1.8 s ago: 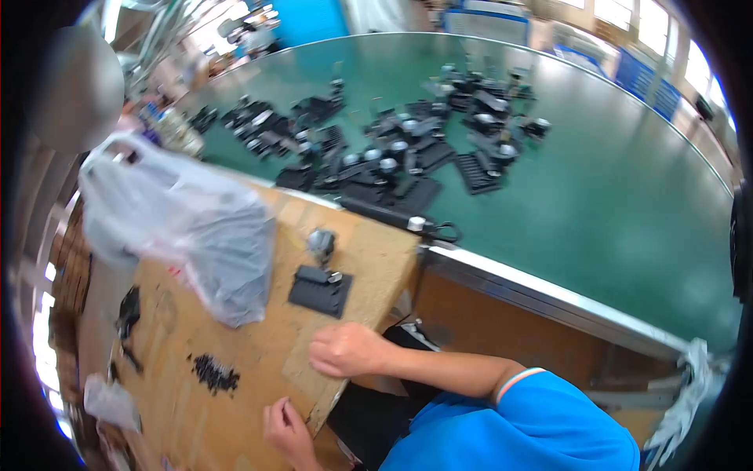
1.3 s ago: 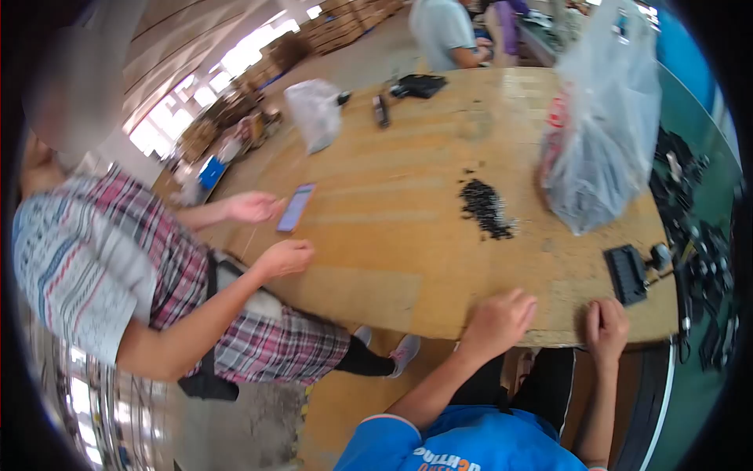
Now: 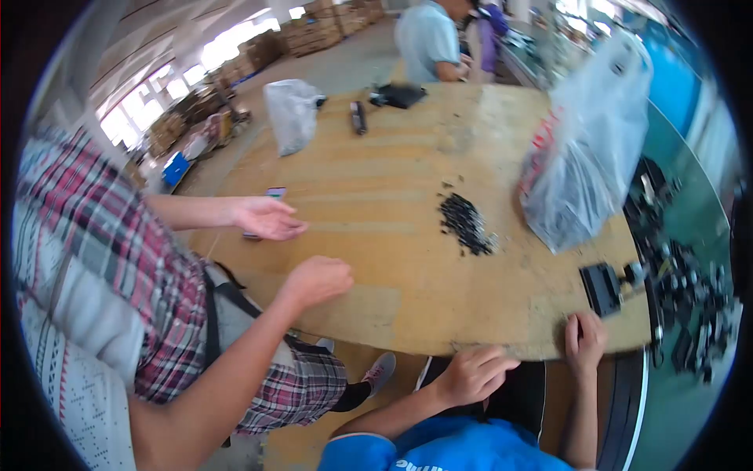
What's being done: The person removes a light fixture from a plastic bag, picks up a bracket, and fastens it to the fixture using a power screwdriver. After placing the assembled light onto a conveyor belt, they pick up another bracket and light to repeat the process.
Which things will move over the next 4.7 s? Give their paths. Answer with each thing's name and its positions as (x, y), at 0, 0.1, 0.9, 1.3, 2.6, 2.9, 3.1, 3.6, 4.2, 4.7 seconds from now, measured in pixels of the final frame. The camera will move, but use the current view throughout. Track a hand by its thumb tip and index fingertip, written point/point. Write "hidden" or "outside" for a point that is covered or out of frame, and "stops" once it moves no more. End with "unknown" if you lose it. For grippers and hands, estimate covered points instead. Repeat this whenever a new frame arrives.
left hand: (498, 372)/(510, 366) (471, 408)/(483, 402) (446, 403)/(450, 397) (401, 439)/(406, 434) (405, 388)/(410, 390) (417, 367)/(423, 371) (436, 346)/(442, 350) (422, 367)/(426, 376) (417, 360)/(420, 358) (551, 359)/(553, 343)
right hand: (576, 318)/(575, 320) (576, 318)/(576, 319) outside outside/(521, 467) (605, 397)/(612, 381) (654, 335)/(655, 326) (657, 319)/(657, 312) (656, 312)/(655, 310) (649, 373)/(660, 356) (645, 378)/(660, 359)

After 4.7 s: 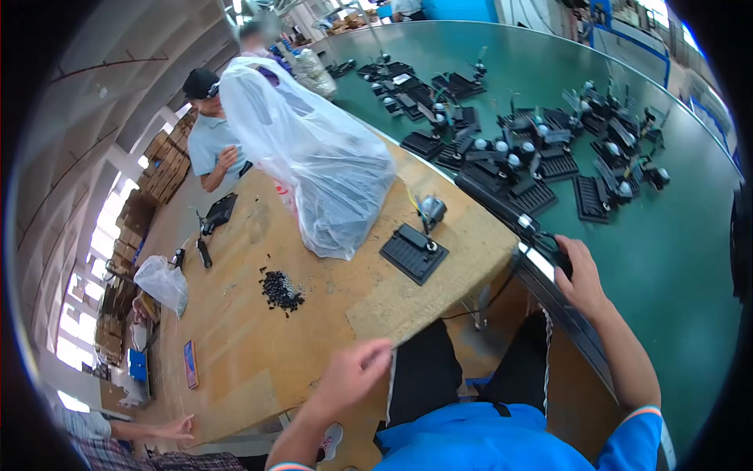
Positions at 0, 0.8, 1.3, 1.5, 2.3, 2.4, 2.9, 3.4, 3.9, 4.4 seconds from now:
large white plastic bag with red print: (320, 165) (358, 206) (336, 221) (334, 219) (334, 219) (335, 219) (338, 223) (323, 220) (320, 218) (336, 218)
left hand: (383, 356)/(383, 339) (343, 272)/(351, 260) (328, 289)/(329, 278) (335, 290)/(332, 288) (335, 284)/(338, 273) (336, 284)/(339, 274) (336, 286)/(338, 278) (337, 283)/(339, 274) (337, 281)/(326, 257) (335, 269)/(338, 251)
right hand: (562, 270)/(561, 239) (564, 262)/(558, 235) (338, 216)/(337, 212) (310, 150)/(315, 145) (363, 199)/(355, 187) (359, 200)/(351, 191) (368, 196)/(357, 191) (324, 197)/(293, 191) (336, 193)/(293, 174) (355, 197)/(338, 184)

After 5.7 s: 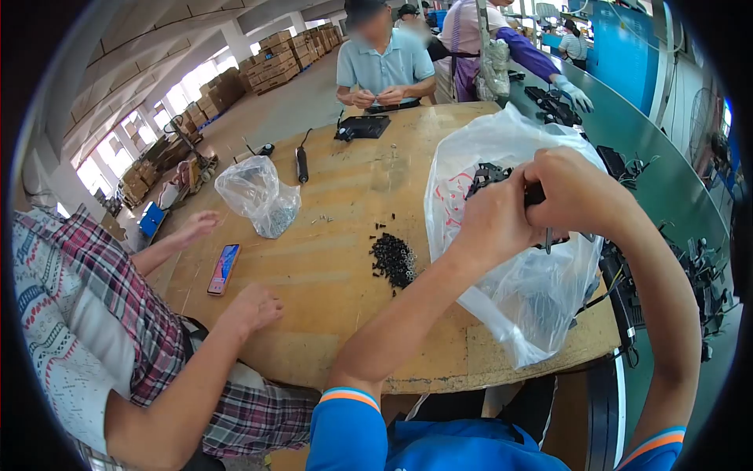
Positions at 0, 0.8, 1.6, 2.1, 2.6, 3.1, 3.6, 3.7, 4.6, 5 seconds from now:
large white plastic bag with red print: (518, 253) (518, 253) (518, 253) (528, 242) (530, 243) (514, 265) (514, 265) (509, 262) (480, 176) (248, 244)
bunch of black metal brackets: (532, 198) (377, 170) (385, 210) stops
pair of black U-shaped brackets: hidden hidden hidden hidden (522, 171) (407, 190) (378, 237) stops
left hand: (553, 234)/(533, 176) (375, 178)/(365, 161) (418, 257)/(411, 228) (465, 272)/(444, 235) (466, 257)/(454, 219) (442, 322)/(426, 274) (446, 350)/(424, 287) (479, 312)/(443, 248) (433, 86)/(410, 64) (193, 202)/(185, 192)
right hand: (542, 211)/(534, 197) (399, 190)/(388, 159) (498, 209)/(491, 199) (514, 192)/(507, 182) (533, 176)/(532, 171) (423, 219)/(424, 206) (422, 208)/(389, 170) (540, 190)/(505, 124) (646, 206)/(623, 128) (622, 463)/(615, 468)

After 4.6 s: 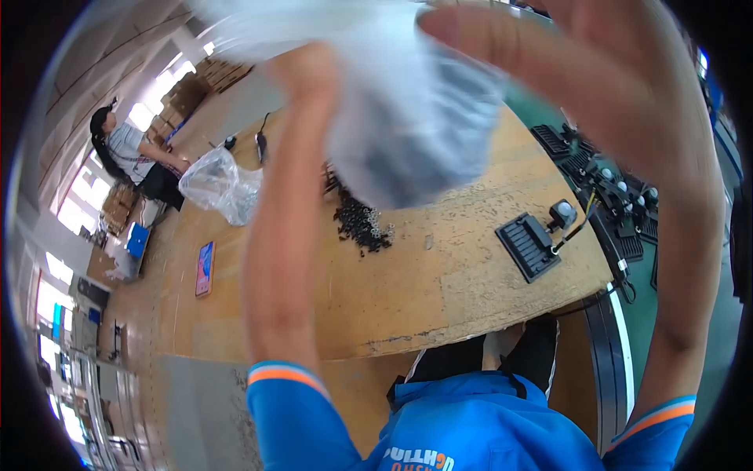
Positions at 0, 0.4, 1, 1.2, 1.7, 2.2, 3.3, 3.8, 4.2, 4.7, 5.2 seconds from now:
large white plastic bag with red print: (406, 112) (209, 226) (219, 255) (226, 235) (245, 219) (240, 226) stops
black electric screwdriver: hidden hidden hidden hidden (605, 219) (601, 224) (549, 350) (528, 328) (520, 324) (537, 330) (522, 332)
left hand: (343, 38)/(321, 25) (155, 200)/(148, 194) (163, 232)/(160, 232) (179, 216)/(176, 218) (212, 208)/(191, 208) (499, 262)/(506, 225) (562, 374)/(573, 338) (531, 315)/(530, 316) (532, 330)/(532, 323) (542, 327)/(536, 311) (545, 349)/(552, 294)
right hand: (483, 28)/outside (602, 416)/(594, 422) (557, 419)/(519, 440) (584, 289)/(566, 278) (607, 270)/(607, 257) (614, 256)/(623, 235) (538, 387)/(574, 335) (544, 404)/(528, 369) (521, 382)/(534, 326) (558, 380)/(526, 355) (539, 364)/(541, 336)

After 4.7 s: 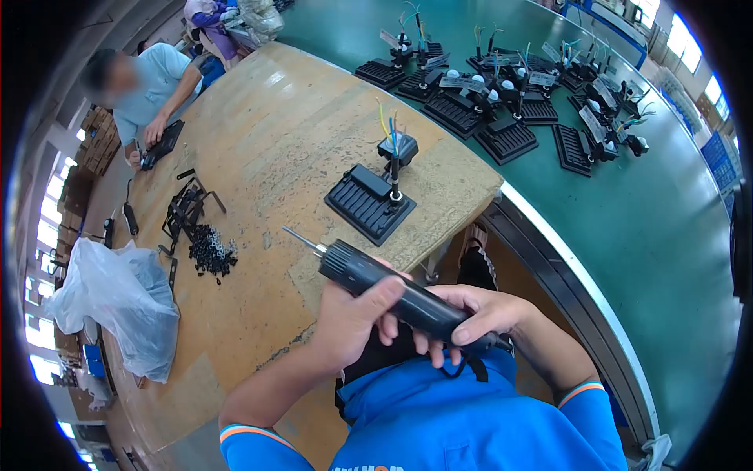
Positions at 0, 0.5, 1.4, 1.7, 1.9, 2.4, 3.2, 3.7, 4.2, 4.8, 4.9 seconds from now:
pair of black U-shaped brackets: (192, 232) (192, 232) (192, 232) (192, 232) (192, 232) (201, 198) hidden hidden hidden hidden hidden
black electric screwdriver: (394, 294) (389, 299) (400, 301) (422, 305) (474, 298) (483, 292) (498, 280) (496, 293) (471, 301) (474, 308) (471, 310)
black floodlight with motion sensor: (371, 203) (371, 203) (371, 203) (371, 203) (371, 203) (371, 203) (372, 202) (391, 230) (388, 217) stops
left hand: (399, 287)/(392, 268) (406, 318)/(385, 241) (415, 304)/(418, 287) (421, 320)/(422, 293) (319, 281)/(319, 268) (197, 205)/(192, 202) (373, 247)/(368, 192) (409, 251)/(371, 183) (387, 246)/(343, 181) (224, 265)/(221, 254) (233, 266)/(230, 255)
right hand: (456, 347)/(408, 325) (439, 325)/(423, 292) (426, 367)/(411, 316) (454, 373)/(426, 321) (491, 369)/(471, 313) (497, 359)/(484, 311) (506, 346)/(494, 304) (504, 354)/(498, 317) (483, 363)/(477, 320) stops

